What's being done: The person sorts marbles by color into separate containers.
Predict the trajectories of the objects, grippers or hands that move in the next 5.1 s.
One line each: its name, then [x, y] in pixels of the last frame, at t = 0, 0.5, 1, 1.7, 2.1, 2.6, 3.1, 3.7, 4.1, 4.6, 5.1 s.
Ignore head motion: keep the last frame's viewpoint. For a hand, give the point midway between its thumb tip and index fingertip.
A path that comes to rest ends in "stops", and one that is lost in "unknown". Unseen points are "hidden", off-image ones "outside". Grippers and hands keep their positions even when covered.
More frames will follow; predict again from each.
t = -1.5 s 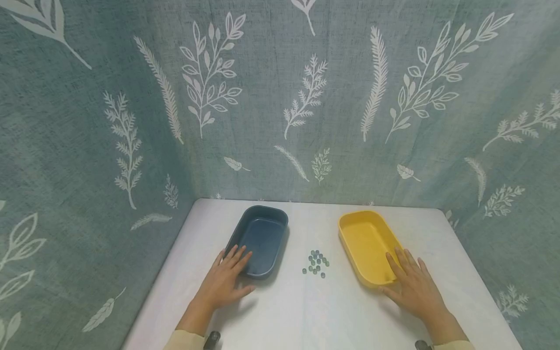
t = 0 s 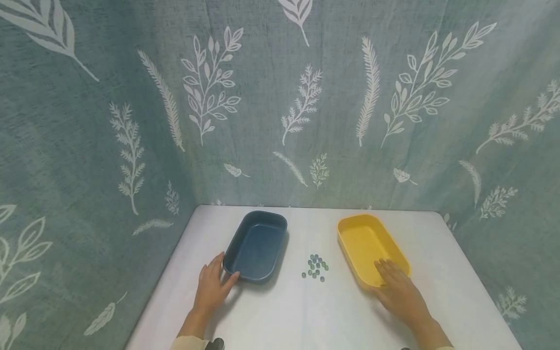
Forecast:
green glass marble: [326, 267] [326, 267] [326, 267] [326, 267] [326, 267] [326, 266] [325, 267] [325, 266] [322, 261] [309, 256] [299, 253]
right hand: [365, 274] [350, 273] [332, 274] [319, 265] [318, 264] [319, 265] [319, 265] [319, 265] [316, 261] [305, 257] [294, 253]

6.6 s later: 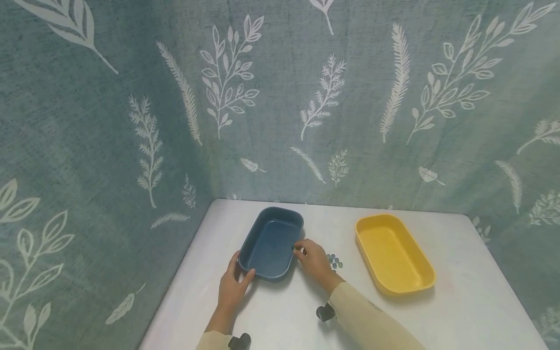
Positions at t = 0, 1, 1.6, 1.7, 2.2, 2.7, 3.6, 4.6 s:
green glass marble: [294, 249] [266, 273] stops
green glass marble: [340, 264] [340, 264] [340, 264] [340, 264] [340, 264] [340, 264] [340, 262] [326, 257]
right hand: [286, 248] [300, 250] [325, 252] [327, 254] [333, 260] [333, 261] [333, 260] [317, 255]

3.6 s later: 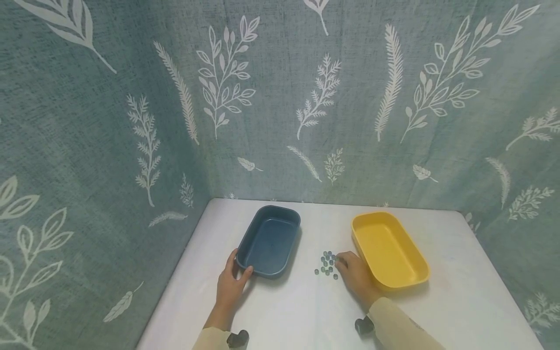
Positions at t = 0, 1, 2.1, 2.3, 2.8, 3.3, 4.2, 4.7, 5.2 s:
green glass marble: [337, 259] [323, 254] [299, 256] [294, 256] [286, 258] [282, 260] [264, 261] stops
right hand: [329, 257] [314, 252] [289, 255] [286, 255] [278, 257] [275, 260] [275, 259] [289, 262] [314, 266]

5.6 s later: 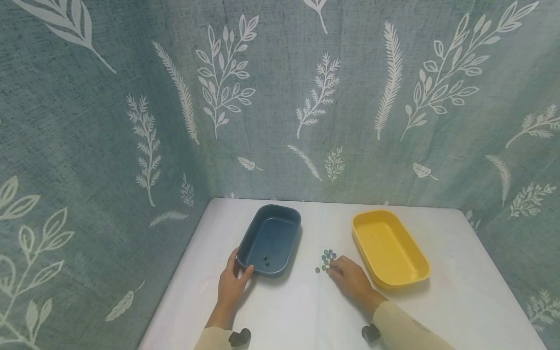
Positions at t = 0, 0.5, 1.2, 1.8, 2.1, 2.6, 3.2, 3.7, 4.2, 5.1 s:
green glass marble: [328, 271] [329, 270] [330, 269] [329, 263] [322, 259] [305, 257] [294, 257] [287, 258] stops
right hand: [321, 267] [319, 269] [319, 269] [320, 264] [313, 260] [297, 257] [285, 257] [279, 257] stops

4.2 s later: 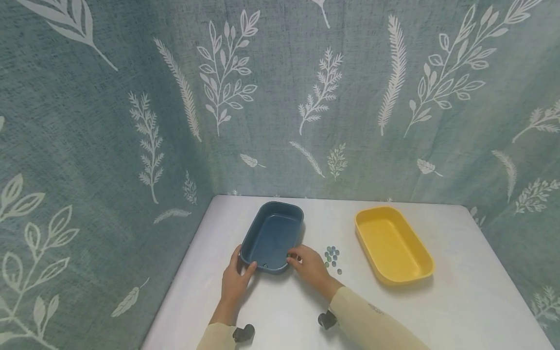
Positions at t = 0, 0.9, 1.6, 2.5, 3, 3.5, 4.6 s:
green glass marble: [289, 255] [289, 255] [269, 257] [269, 257] hidden hidden hidden
green glass marble: [320, 266] [320, 266] [320, 266] [320, 266] [320, 264] [322, 260] [309, 255]
right hand: [280, 255] [281, 256] [303, 250] [312, 262] [313, 263] [313, 261] [301, 255]

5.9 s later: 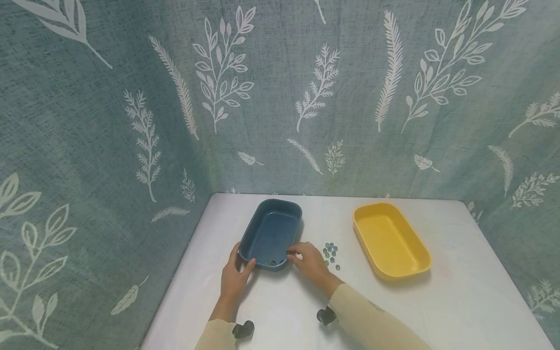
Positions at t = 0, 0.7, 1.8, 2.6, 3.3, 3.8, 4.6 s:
green glass marble: [289, 253] [268, 251] hidden hidden hidden hidden hidden
right hand: [280, 252] [276, 257] [307, 255] [316, 254] [319, 253] [318, 251] [314, 250]

